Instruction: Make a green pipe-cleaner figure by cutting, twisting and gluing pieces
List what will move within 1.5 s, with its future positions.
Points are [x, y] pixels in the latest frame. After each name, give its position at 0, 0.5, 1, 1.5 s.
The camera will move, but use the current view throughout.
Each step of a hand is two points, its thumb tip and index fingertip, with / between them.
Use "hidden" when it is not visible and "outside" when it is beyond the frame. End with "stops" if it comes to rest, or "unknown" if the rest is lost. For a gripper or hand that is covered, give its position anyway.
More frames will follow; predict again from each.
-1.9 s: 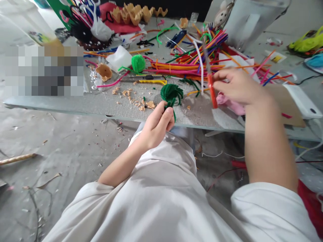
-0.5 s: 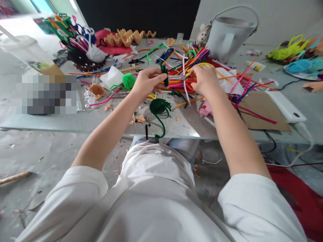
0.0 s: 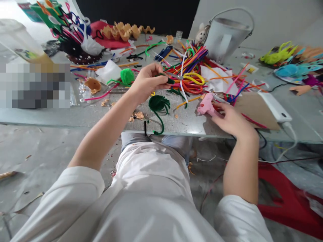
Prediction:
pink hot glue gun: [207, 106] [226, 71] [198, 63] [208, 75]
left hand: [168, 78]/[161, 73] [172, 84]/[172, 79] [175, 85]/[173, 85] [169, 81]/[167, 80]
right hand: [212, 116]/[212, 107] [200, 89]/[209, 87] [175, 75]/[181, 73] [204, 68]/[200, 81]

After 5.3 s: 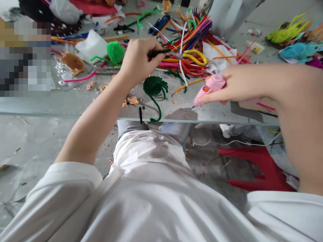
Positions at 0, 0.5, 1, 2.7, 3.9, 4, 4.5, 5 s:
pink hot glue gun: hidden [210, 103] hidden [205, 54] [205, 55] [205, 56] [189, 81] [189, 81]
short dark green pipe-cleaner piece: [159, 52] [160, 53] [158, 54] [161, 55] [160, 48] [159, 45] [172, 41] [176, 47]
left hand: [163, 58]/[162, 60] [166, 56]/[165, 59] [161, 56]/[161, 57] [165, 59]/[164, 60] [165, 50]/[162, 57] [165, 47]/[162, 56] [172, 41]/[167, 55] [174, 47]/[171, 52]

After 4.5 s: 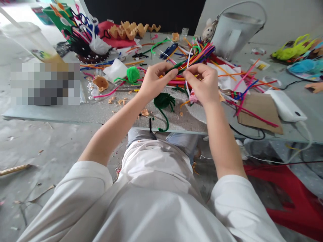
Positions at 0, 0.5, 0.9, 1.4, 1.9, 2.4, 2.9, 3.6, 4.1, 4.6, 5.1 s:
short dark green pipe-cleaner piece: [179, 67] [182, 71] [182, 72] [182, 73] [181, 75] [182, 101] [183, 121] [181, 121] [180, 121] [179, 122] [178, 123]
short dark green pipe-cleaner piece: hidden hidden [176, 80] [173, 82] [172, 86] hidden hidden hidden hidden hidden hidden
left hand: [180, 67]/[175, 76] [181, 71]/[179, 73] [179, 71]/[178, 73] [178, 73]/[178, 75] [179, 77]/[178, 78] [188, 124]/[186, 128] [189, 125]/[188, 127] [189, 124]/[186, 127] [190, 124]/[187, 129] [189, 124]/[186, 129] [187, 128]/[186, 128]
right hand: [180, 69]/[182, 74] [181, 70]/[185, 74] [179, 72]/[186, 77] [179, 73]/[187, 72] [180, 77]/[182, 70] [208, 123]/[205, 123] [194, 130]/[194, 128] [206, 133]/[203, 133] [205, 133]/[201, 132] [206, 133]/[203, 133] [207, 108]/[205, 109]

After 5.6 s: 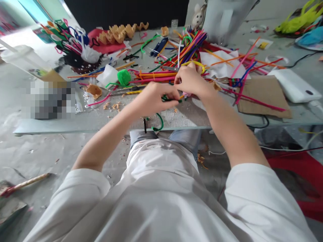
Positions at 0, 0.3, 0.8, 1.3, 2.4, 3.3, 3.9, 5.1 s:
pink hot glue gun: [188, 93] [188, 93] [188, 93] [188, 93] [188, 93] [194, 81] [202, 65] [201, 66]
short dark green pipe-cleaner piece: [168, 99] [168, 75] [170, 90] [165, 114] stops
short dark green pipe-cleaner piece: hidden [180, 65] [175, 70] [172, 77] [168, 72] [164, 68] stops
left hand: [176, 102]/[178, 102] [168, 76]/[168, 71] [173, 95]/[172, 90] [172, 82]/[167, 84] [167, 74]/[168, 71] [163, 72]/[162, 71] [163, 73]/[164, 73] [167, 72]/[165, 74]
right hand: [173, 87]/[177, 86] [177, 67]/[182, 68] [172, 74]/[176, 68] [171, 76]/[174, 73] [168, 74]/[172, 77] [193, 90]/[193, 78] [207, 61]/[203, 74] [205, 64]/[205, 66]

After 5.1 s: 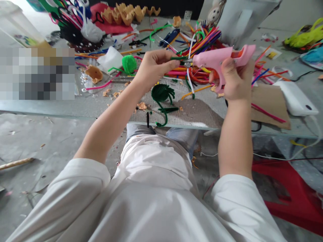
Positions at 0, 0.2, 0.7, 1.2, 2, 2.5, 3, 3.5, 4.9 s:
pink hot glue gun: [219, 61] [219, 62] [221, 61] [221, 61] [200, 84] stops
short dark green pipe-cleaner piece: [178, 59] [177, 59] [178, 58] [178, 56] [182, 59] [185, 67] [186, 67] [187, 108] hidden
left hand: [180, 63]/[178, 65] [179, 63]/[177, 64] [179, 63]/[177, 63] [179, 61]/[177, 62] [179, 61]/[177, 68] [184, 66]/[182, 72] [183, 66]/[182, 74] [191, 102]/[192, 98] [189, 115]/[186, 118]
right hand: [224, 60]/[222, 63] [225, 60]/[220, 66] [226, 59]/[215, 69] [226, 59]/[216, 69] [188, 77]/[193, 57] [185, 72]/[186, 66] [187, 70]/[186, 70] [192, 108]/[191, 109] [212, 121]/[209, 122]

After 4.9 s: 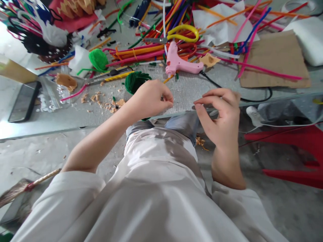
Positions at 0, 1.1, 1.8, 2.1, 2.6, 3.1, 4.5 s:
pink hot glue gun: [179, 63] [179, 63] [179, 63] [179, 63] [179, 63] [179, 63] [247, 2]
short dark green pipe-cleaner piece: hidden [165, 104] [172, 103] [170, 102] [169, 105] [168, 104] [155, 70]
left hand: [172, 102]/[171, 106] [168, 105]/[169, 105] [167, 105]/[167, 103] [168, 97]/[164, 104] [163, 99]/[158, 108] [165, 100]/[158, 106] [155, 75]/[154, 73]
right hand: [198, 104]/[195, 106] [171, 109]/[171, 109] [179, 104]/[178, 107] [178, 104]/[176, 108] [176, 110]/[175, 112] [172, 108]/[171, 112] [225, 17]/[223, 29]

